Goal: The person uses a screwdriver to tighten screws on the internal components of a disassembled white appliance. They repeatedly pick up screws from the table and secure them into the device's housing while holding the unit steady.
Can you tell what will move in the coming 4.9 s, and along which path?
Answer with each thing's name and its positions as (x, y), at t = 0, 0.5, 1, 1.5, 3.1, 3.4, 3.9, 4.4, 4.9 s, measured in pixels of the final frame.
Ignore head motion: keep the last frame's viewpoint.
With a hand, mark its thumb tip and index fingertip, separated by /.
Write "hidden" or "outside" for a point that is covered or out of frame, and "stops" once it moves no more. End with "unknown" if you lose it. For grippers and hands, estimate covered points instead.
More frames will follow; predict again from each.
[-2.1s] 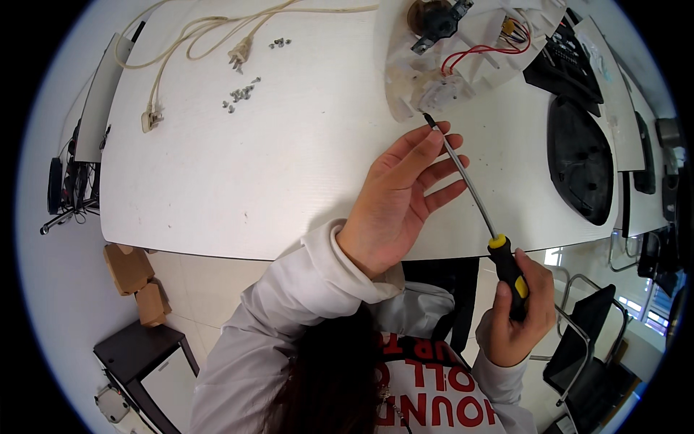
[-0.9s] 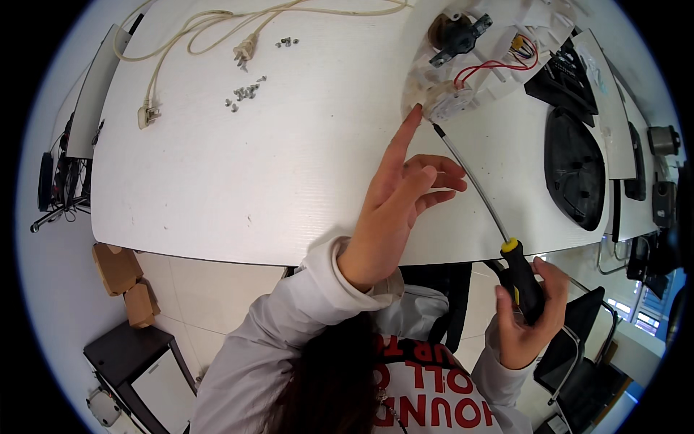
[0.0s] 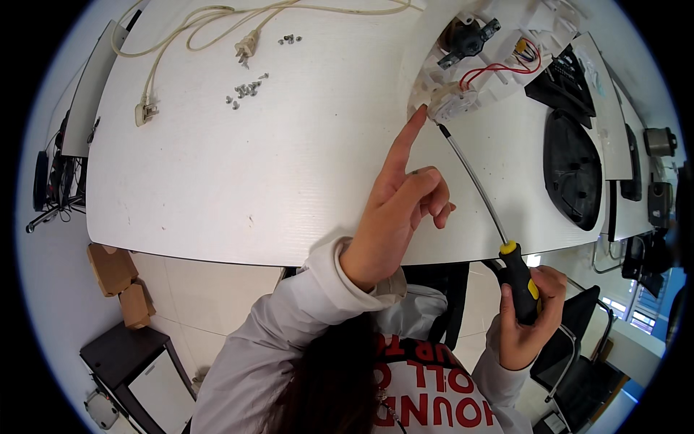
left hand: (433, 173)/(419, 118) (430, 179)/(426, 132) (413, 164)/(436, 134) (415, 166)/(432, 133) (430, 176)/(418, 114) (431, 180)/(418, 116) stops
right hand: (505, 289)/(531, 274) (501, 288)/(527, 272) (502, 287)/(527, 272) (507, 286)/(530, 270) (499, 296)/(531, 269) (500, 297)/(535, 276) (484, 306)/(529, 275) (506, 291)/(524, 266) (511, 289)/(526, 263)

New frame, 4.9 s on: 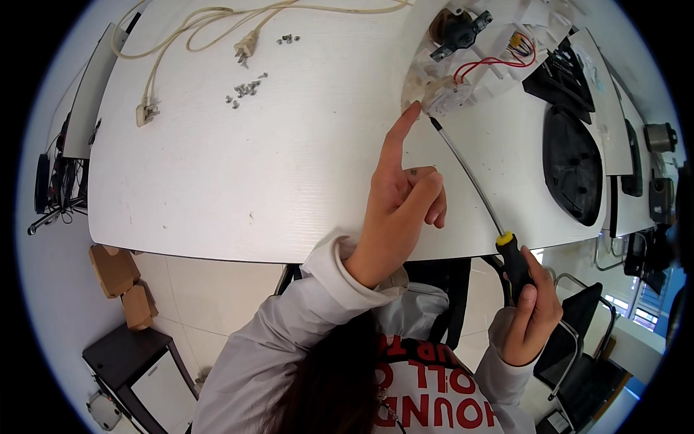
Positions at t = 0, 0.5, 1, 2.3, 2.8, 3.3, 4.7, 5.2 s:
right hand: (512, 284)/(527, 259) (504, 286)/(529, 259) (517, 284)/(539, 264) (508, 287)/(540, 268) (518, 279)/(541, 259) (513, 274)/(518, 251) (494, 283)/(517, 255) (499, 288)/(516, 263)

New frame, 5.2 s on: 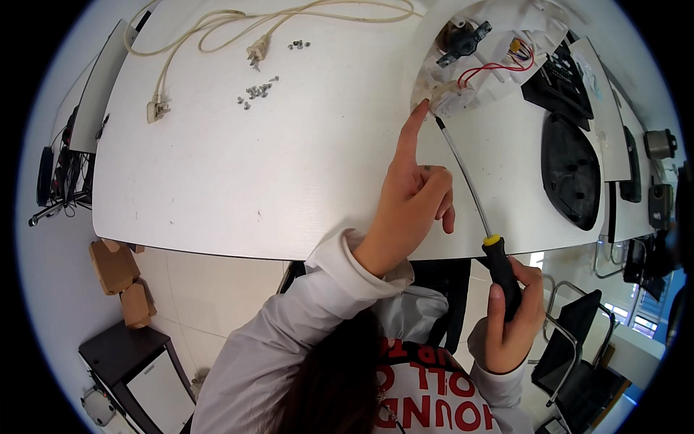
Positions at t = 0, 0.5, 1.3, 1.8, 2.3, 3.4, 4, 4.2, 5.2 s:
black and yellow screwdriver: (487, 228) (486, 224) (485, 221) (480, 223) (490, 215) (480, 223) (489, 225) (520, 239) (515, 198)
left hand: (445, 177)/(426, 111) (442, 178)/(422, 110) (439, 176)/(418, 108) (439, 176)/(421, 108) (440, 175)/(424, 109) (438, 174)/(419, 109) (447, 180)/(425, 108) (454, 187)/(427, 115) (273, 85)/(274, 78)
right hand: (498, 287)/(514, 264) (512, 274)/(502, 263) (521, 260)/(486, 263) (508, 261)/(480, 264) (514, 252)/(493, 245) (490, 271)/(497, 259) (513, 267)/(502, 261) (527, 287)/(510, 251) (500, 241)/(517, 221)

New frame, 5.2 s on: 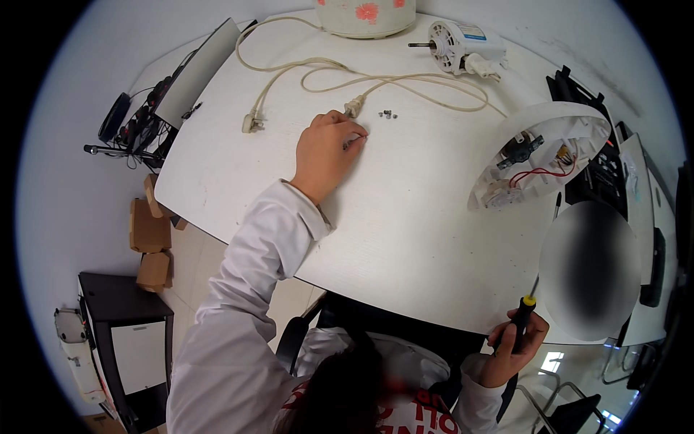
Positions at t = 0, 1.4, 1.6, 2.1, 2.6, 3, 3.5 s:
black and yellow screwdriver: (534, 290) (461, 293) (461, 295) (464, 299) (465, 307) (474, 314) (512, 310)
small silver screw: hidden (406, 213) (407, 214) (410, 212) (413, 220) (420, 213) (491, 202)
left hand: (359, 141)/(362, 135) (403, 225)/(410, 213) (405, 224)/(412, 213) (411, 224)/(417, 214) (416, 233)/(413, 224) (436, 231)/(435, 223) (480, 211)/(462, 136)
right hand: (510, 325)/(529, 311) (469, 330)/(488, 313) (469, 331)/(488, 315) (471, 334)/(488, 321) (474, 342)/(488, 330) (474, 351)/(499, 335) (496, 366)/(526, 347)

